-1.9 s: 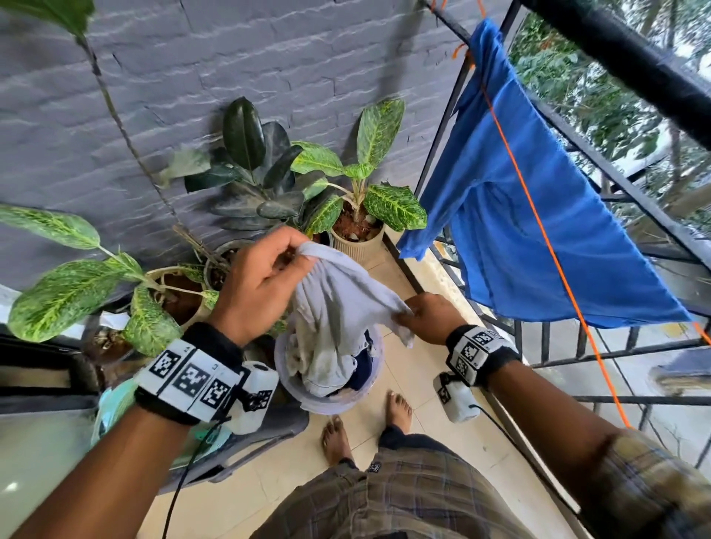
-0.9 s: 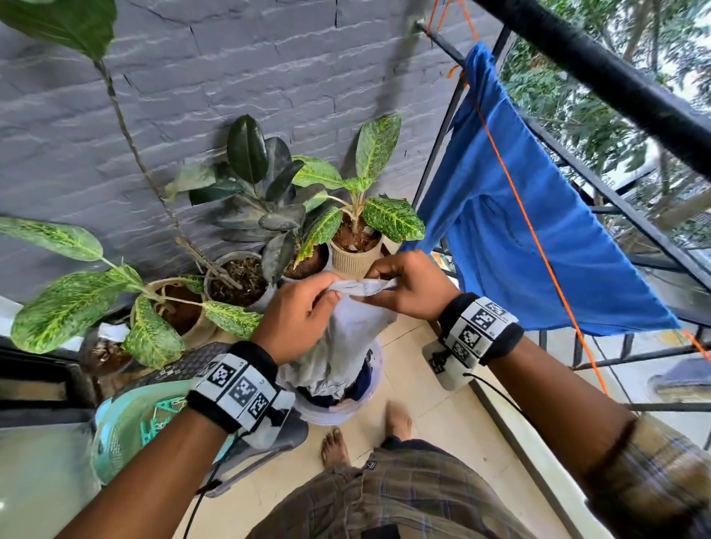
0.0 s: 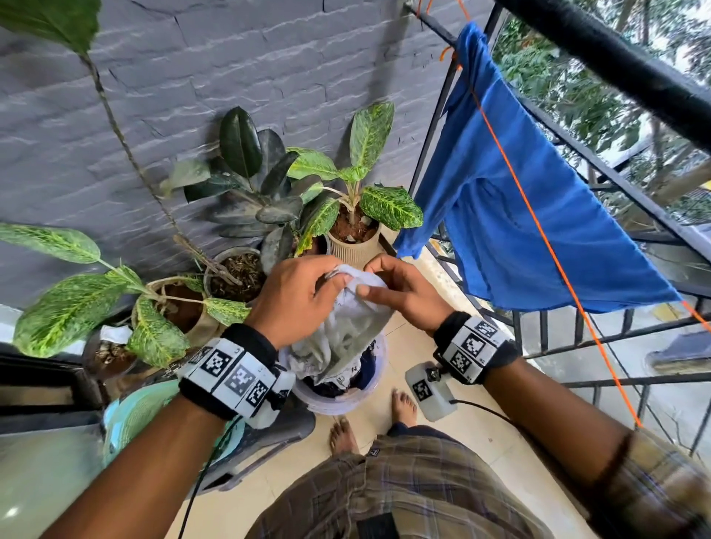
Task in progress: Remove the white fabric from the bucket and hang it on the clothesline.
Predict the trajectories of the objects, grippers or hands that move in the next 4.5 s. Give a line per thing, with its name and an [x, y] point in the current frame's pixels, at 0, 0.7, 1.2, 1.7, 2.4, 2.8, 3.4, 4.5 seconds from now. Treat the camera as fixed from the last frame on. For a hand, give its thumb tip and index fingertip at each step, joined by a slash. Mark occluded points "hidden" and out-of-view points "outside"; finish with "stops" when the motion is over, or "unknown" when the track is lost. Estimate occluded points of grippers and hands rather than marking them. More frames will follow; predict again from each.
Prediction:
white fabric with faint print: [342, 322] [320, 290] [332, 310] [375, 318] [370, 265] [335, 297] [374, 312] [354, 341]
left hand: [343, 272]/[348, 273] [280, 199]/[290, 207] [328, 306]/[270, 256] [364, 289]/[364, 279] [389, 193]/[391, 198] [296, 224]/[309, 224] [370, 328]/[351, 301] [335, 265]/[337, 287]
right hand: [358, 288]/[364, 280] [348, 310]/[352, 320] [330, 286]/[341, 295] [359, 283]/[359, 282] [365, 291]/[367, 283] [393, 274]/[382, 270] [396, 227]/[391, 242] [400, 303]/[406, 278]

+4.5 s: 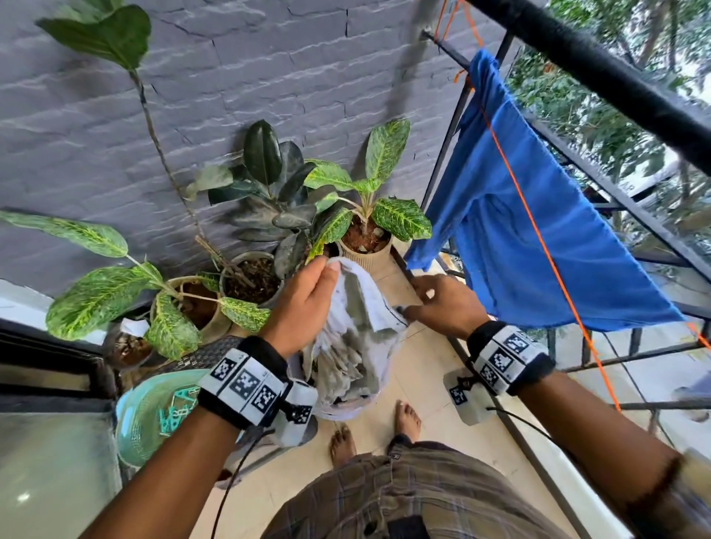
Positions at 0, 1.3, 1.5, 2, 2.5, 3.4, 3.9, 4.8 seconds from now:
white fabric with faint print: [353, 339] [408, 343] [402, 366] [474, 389] [549, 484] outside outside outside
left hand: [338, 264]/[340, 286] [355, 376]/[354, 334] [324, 353]/[336, 345] [399, 391]/[387, 359] [448, 459]/[457, 445] outside/[416, 508] outside [481, 536]/[482, 508]
right hand: [399, 306]/[408, 284] [455, 301]/[465, 308] [470, 378]/[482, 361] [566, 405]/[575, 397] [683, 506]/[664, 480] outside outside unknown

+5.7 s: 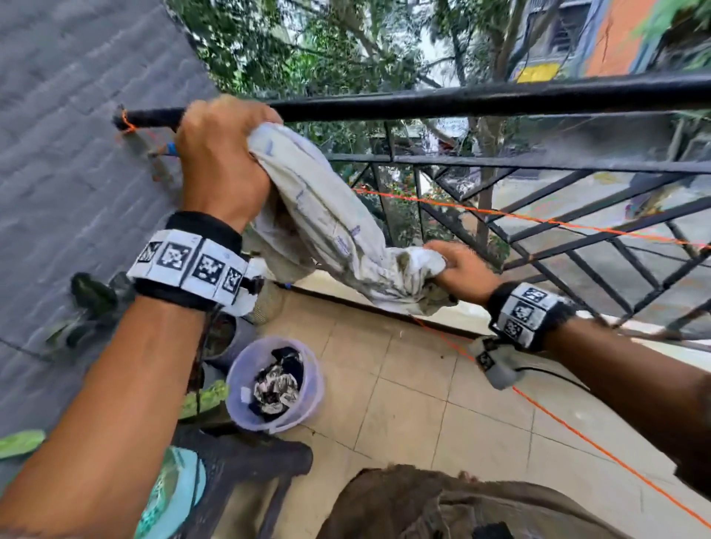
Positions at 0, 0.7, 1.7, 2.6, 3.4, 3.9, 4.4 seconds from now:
white fabric with faint print: [333, 228] [502, 282] [500, 281] [581, 275] [559, 278] [650, 242] [532, 233]
left hand: [270, 133]/[280, 121] [461, 251]/[464, 246] [437, 254]/[446, 260] [526, 277]/[521, 283] [507, 233]/[492, 244] [524, 237]/[518, 227] [472, 200]/[465, 209]
right hand: [421, 267]/[417, 270] [563, 276]/[553, 275] [542, 270]/[547, 265] [600, 223]/[588, 228] [662, 341]/[670, 318] unknown

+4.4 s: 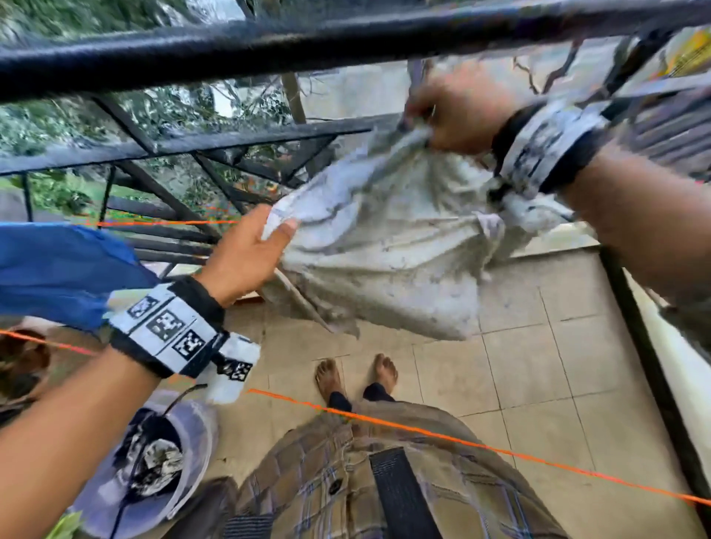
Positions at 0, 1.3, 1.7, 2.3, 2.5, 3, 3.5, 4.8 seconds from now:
white fabric with faint print: [383, 239] [396, 247] [436, 239] [423, 227] [400, 238] [416, 235] [448, 233] [419, 262]
left hand: [298, 217]/[294, 232] [303, 193]/[278, 214] [284, 192]/[274, 205] [280, 192]/[271, 211] [282, 191]/[273, 208] [292, 199]/[282, 216] [296, 197]/[286, 209] [292, 239]/[276, 233]
right hand: [430, 132]/[415, 119] [535, 240]/[530, 250] unknown

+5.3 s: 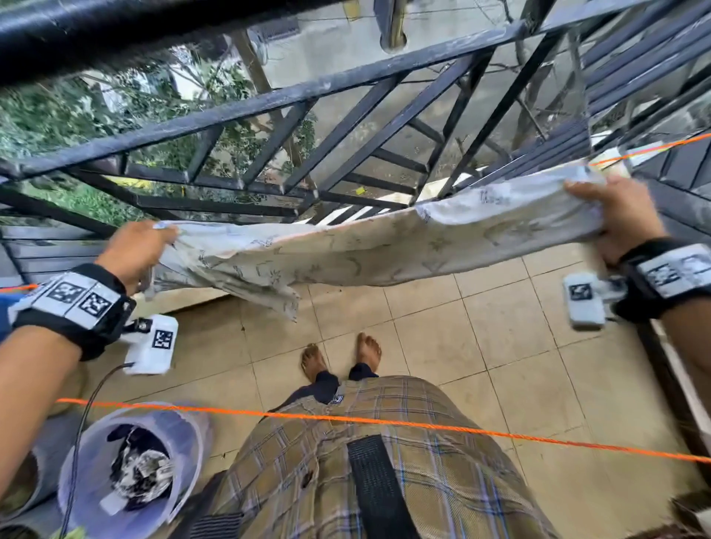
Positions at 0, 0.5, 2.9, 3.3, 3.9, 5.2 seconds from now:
white fabric with faint print: [372, 244] [380, 228] [340, 234] [325, 233] [327, 237] [261, 283]
left hand: [180, 227]/[173, 235] [113, 218]/[123, 217] [2, 249]/outside unknown
right hand: [562, 183]/[565, 181] [613, 86]/[642, 88] [551, 141]/[574, 157] [546, 130]/[561, 137] [497, 165]/[514, 170] [430, 218]/[430, 210]

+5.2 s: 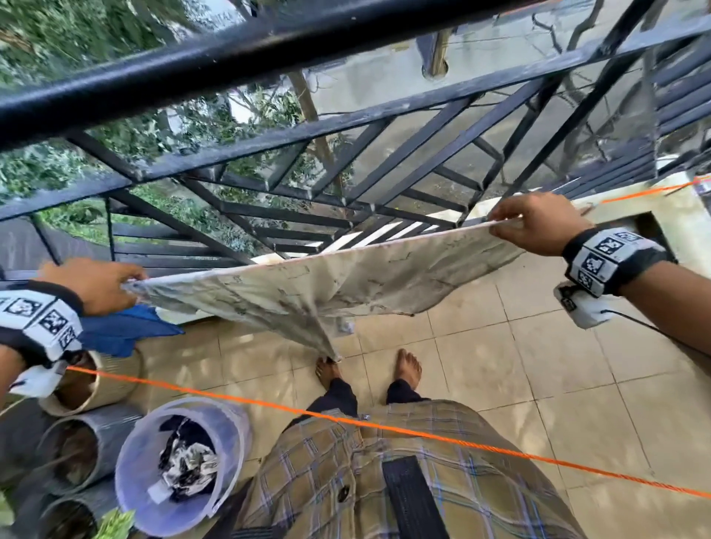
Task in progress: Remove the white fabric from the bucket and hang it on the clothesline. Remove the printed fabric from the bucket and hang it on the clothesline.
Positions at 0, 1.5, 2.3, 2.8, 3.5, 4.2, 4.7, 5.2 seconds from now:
white fabric with faint print: [328, 283] [354, 263] [363, 262] [351, 268] [295, 256] [295, 256] [295, 256] hidden
left hand: [135, 296]/[142, 280] [306, 245]/[319, 222] [365, 230]/[373, 221] [368, 223]/[368, 224] [236, 285]/[241, 275] outside outside [173, 521]/[157, 538]
right hand: [495, 230]/[495, 222] [524, 193]/[529, 210] [530, 186]/[535, 185] [526, 197]/[530, 204] [325, 207]/[330, 207] outside [178, 495]/[172, 503] [191, 445]/[198, 433]

